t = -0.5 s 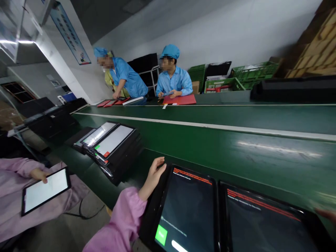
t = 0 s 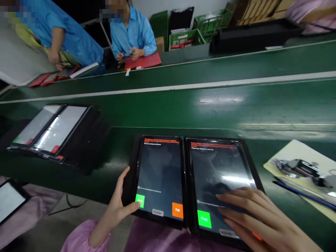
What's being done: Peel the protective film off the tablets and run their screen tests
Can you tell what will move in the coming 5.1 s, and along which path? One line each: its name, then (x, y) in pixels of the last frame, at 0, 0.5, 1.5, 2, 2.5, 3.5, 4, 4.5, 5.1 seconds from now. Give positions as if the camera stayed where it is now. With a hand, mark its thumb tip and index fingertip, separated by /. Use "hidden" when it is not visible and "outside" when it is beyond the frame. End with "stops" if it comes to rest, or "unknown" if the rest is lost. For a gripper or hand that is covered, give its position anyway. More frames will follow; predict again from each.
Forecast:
black tray holding two tablets: (188, 185) (188, 185) (188, 185) (188, 185) (188, 188) (194, 185) (192, 186) (186, 150) (195, 104)
clear protective film with label: (160, 178) (160, 178) (160, 178) (160, 178) (159, 182) (164, 177) (162, 180) (162, 145) (175, 102)
left hand: (138, 199)/(127, 168) (127, 173)/(126, 162) (150, 151)/(155, 143) (154, 153)/(156, 144) (141, 133)/(141, 128) (151, 148)/(141, 125) (131, 173)/(129, 144) (135, 168)/(131, 155) (144, 137)/(142, 132)
right hand: (236, 224)/(221, 217) (215, 242)/(206, 224) (205, 152)/(197, 150) (205, 152)/(199, 150) unknown

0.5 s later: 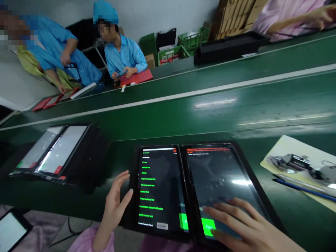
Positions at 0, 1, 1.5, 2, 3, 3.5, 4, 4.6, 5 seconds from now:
black tray holding two tablets: (187, 190) (187, 190) (187, 190) (186, 195) (190, 192) (188, 192) (182, 157) (184, 113) (184, 113)
clear protective film with label: (161, 189) (161, 189) (161, 189) (160, 193) (162, 187) (160, 190) (160, 154) (167, 113) (167, 113)
left hand: (128, 187)/(126, 175) (149, 161)/(152, 154) (153, 163)/(154, 155) (139, 145)/(138, 140) (150, 158)/(139, 137) (131, 186)/(128, 157) (136, 181)/(131, 168) (142, 149)/(140, 144) (182, 246)/(175, 238)
right hand: (220, 251)/(209, 232) (200, 157)/(193, 156) (200, 157)/(193, 156) unknown

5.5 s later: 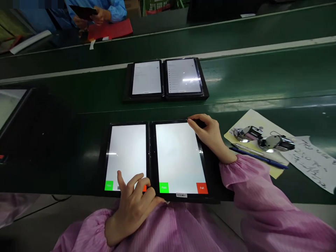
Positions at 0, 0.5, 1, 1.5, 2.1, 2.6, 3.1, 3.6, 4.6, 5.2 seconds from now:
clear protective film with label: (180, 158) (183, 153) (172, 167) (164, 176) (188, 148) (190, 108) (193, 113) (192, 111) (191, 113) (206, 115)
left hand: (163, 194)/(151, 199) (171, 198)/(158, 196) (172, 219)/(171, 231) (125, 174)/(138, 176) (157, 131)/(168, 119) (156, 178)/(148, 179) (154, 195)/(144, 204) (149, 198)/(154, 195) (152, 200)/(156, 195) (89, 166)/(88, 155)
right hand: (190, 120)/(188, 121) (193, 129)/(191, 132) unknown

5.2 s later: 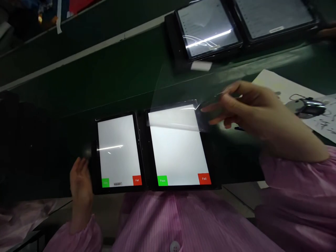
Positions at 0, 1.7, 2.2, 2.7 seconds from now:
clear protective film with label: (186, 97) (205, 71) (212, 65) (199, 81)
clear protective film with label: (119, 151) (118, 148) (119, 159) hidden
left hand: (84, 171)/(81, 159) (100, 167)/(104, 167) (95, 197)/(107, 187) unknown
right hand: (219, 96)/(223, 102) (220, 86)/(235, 86) (218, 85)/(239, 81) (216, 96)/(234, 95)

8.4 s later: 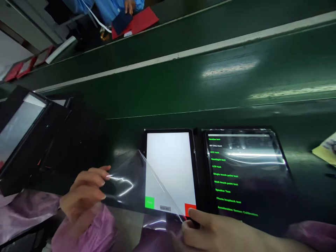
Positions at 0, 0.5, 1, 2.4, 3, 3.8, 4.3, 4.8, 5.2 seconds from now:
clear protective film with label: (144, 182) (155, 171) (170, 170) (174, 111) (164, 140) (165, 171) (167, 168) stops
left hand: (98, 201)/(101, 200) (134, 156)/(133, 157) (144, 141)/(151, 131) (144, 133)/(149, 129) (143, 134)/(148, 128) (126, 180)/(131, 168) (138, 189)/(133, 170) (143, 194)/(133, 171) (139, 185)/(131, 164)

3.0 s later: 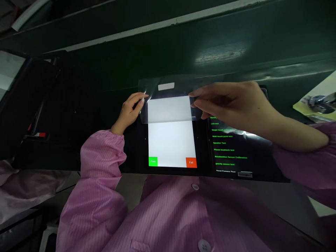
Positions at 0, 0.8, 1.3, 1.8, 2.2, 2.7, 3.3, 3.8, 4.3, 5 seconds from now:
clear protective film with label: (168, 100) (167, 134) stops
left hand: (144, 100)/(148, 97) (130, 145)/(132, 136) (142, 151)/(135, 137) (147, 156)/(135, 137) (143, 148)/(132, 132) (136, 119)/(130, 109) (143, 80)/(143, 86) (144, 94)/(142, 94) (148, 92)/(145, 94) (145, 93)/(140, 90)
right hand: (196, 102)/(189, 98) (191, 138)/(178, 135) (192, 147)/(180, 141) unknown

